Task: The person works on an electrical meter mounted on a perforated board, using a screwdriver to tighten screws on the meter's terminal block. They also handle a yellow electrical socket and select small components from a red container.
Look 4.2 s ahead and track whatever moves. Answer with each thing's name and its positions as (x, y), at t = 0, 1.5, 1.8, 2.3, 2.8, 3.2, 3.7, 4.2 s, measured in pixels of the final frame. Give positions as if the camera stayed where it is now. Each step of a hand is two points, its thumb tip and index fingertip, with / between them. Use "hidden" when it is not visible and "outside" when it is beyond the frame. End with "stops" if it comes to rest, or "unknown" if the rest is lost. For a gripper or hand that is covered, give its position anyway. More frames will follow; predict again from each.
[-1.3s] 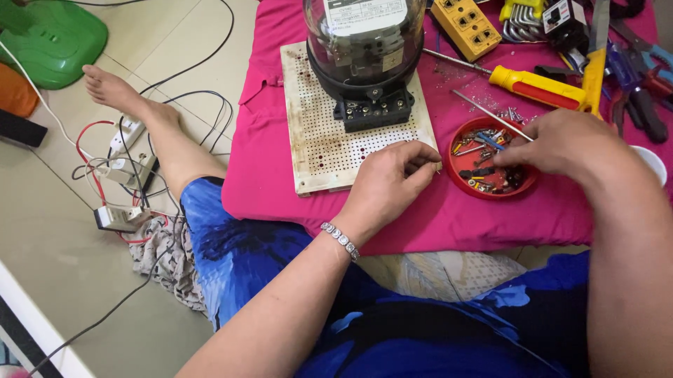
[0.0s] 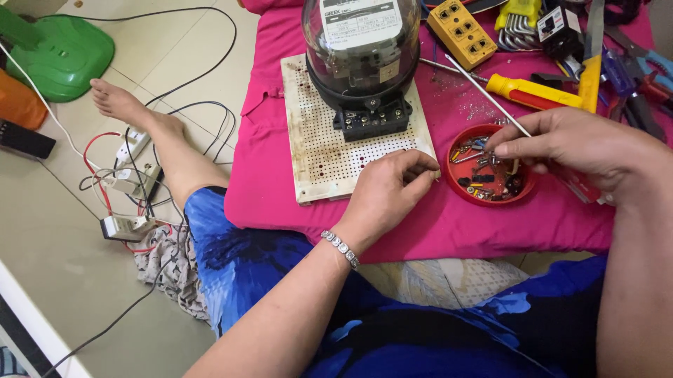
long screwdriver with clear red handle: (529, 136) (501, 115) (505, 113) (500, 115) (498, 112) (540, 110) (515, 132) (506, 127)
small metal screw: (492, 154) (467, 125) (462, 127) (460, 129) (442, 132) (441, 132) (444, 141) (448, 148)
left hand: (428, 179)/(432, 172) (441, 137)/(448, 133) (450, 133)/(454, 125) (452, 139)/(457, 130) (430, 133)/(438, 129) (430, 135)/(436, 131) (433, 145)/(434, 145) (437, 155)/(440, 153)
right hand: (503, 153)/(490, 152) (480, 127)/(466, 119) (477, 130)/(469, 112) (474, 128)/(466, 113) (474, 127)/(463, 116) (522, 122)/(511, 109) (528, 134)/(516, 119) (510, 156)/(544, 171)

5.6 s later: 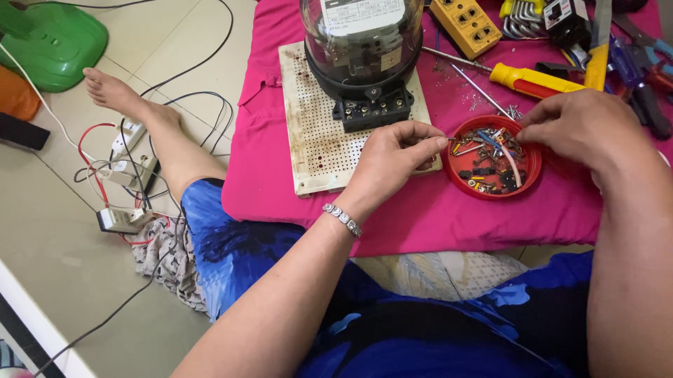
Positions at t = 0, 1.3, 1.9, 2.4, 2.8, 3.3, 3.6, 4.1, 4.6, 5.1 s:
long screwdriver with clear red handle: (511, 118) (530, 109) (520, 93) stops
round red container of small parts: (492, 156) (486, 170) stops
right hand: (526, 138)/(532, 129) (542, 120)/(545, 113) (538, 110)/(537, 101) (516, 122)/(518, 114) (511, 122)/(516, 116) (534, 108)/(528, 98) (528, 117)/(526, 106) (533, 114)/(532, 105) (537, 113)/(539, 106) (527, 121)/(538, 120)

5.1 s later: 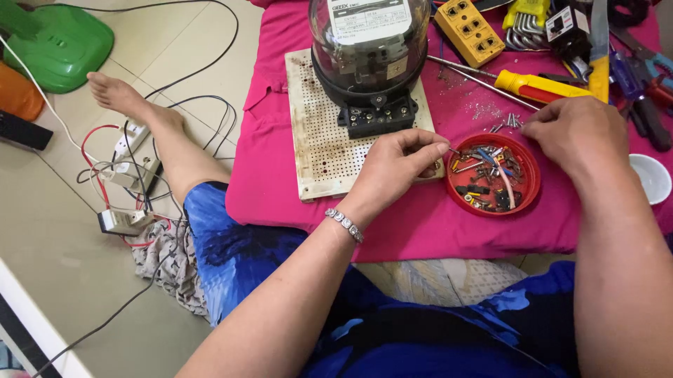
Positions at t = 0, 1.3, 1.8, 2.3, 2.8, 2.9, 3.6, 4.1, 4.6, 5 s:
small metal screw: (453, 149) (430, 102) (438, 110) (438, 110) (439, 121) (435, 119) hidden hidden hidden hidden
small metal screw: (522, 125) (436, 103) (442, 105) (442, 105) (437, 113) (434, 112) (427, 97) (417, 97) stops
left hand: (440, 150)/(448, 150) (429, 109)/(425, 105) (436, 114)/(432, 109) (436, 118)/(432, 112) (437, 127)/(433, 121) (431, 126)/(429, 120) (408, 135)/(417, 125) (401, 125)/(405, 116) stops
right hand: (530, 129)/(540, 128) (444, 112)/(441, 103) (448, 107)/(447, 106) (448, 106)/(447, 110) (442, 114)/(443, 116) (438, 111)/(437, 113) (437, 94)/(432, 92) (423, 101)/(425, 96) stops

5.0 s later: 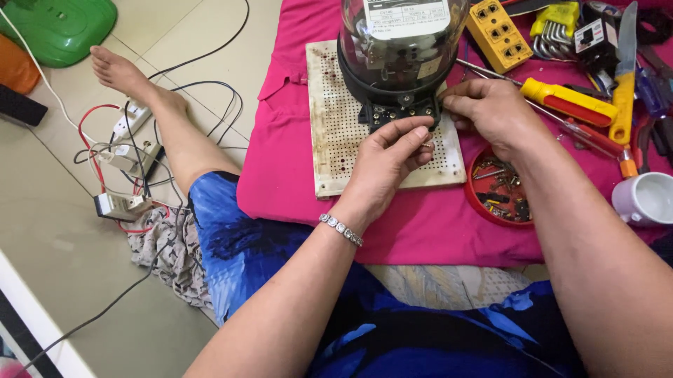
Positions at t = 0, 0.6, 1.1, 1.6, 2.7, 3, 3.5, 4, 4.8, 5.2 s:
left hand: (426, 129)/(428, 119) (422, 131)/(432, 123) (421, 131)/(431, 121) (420, 131)/(430, 122) (427, 131)/(431, 121) (423, 131)/(426, 121) (314, 98)/(317, 91) (352, 103)/(355, 96) (356, 106)/(358, 102) (359, 113)/(361, 109)

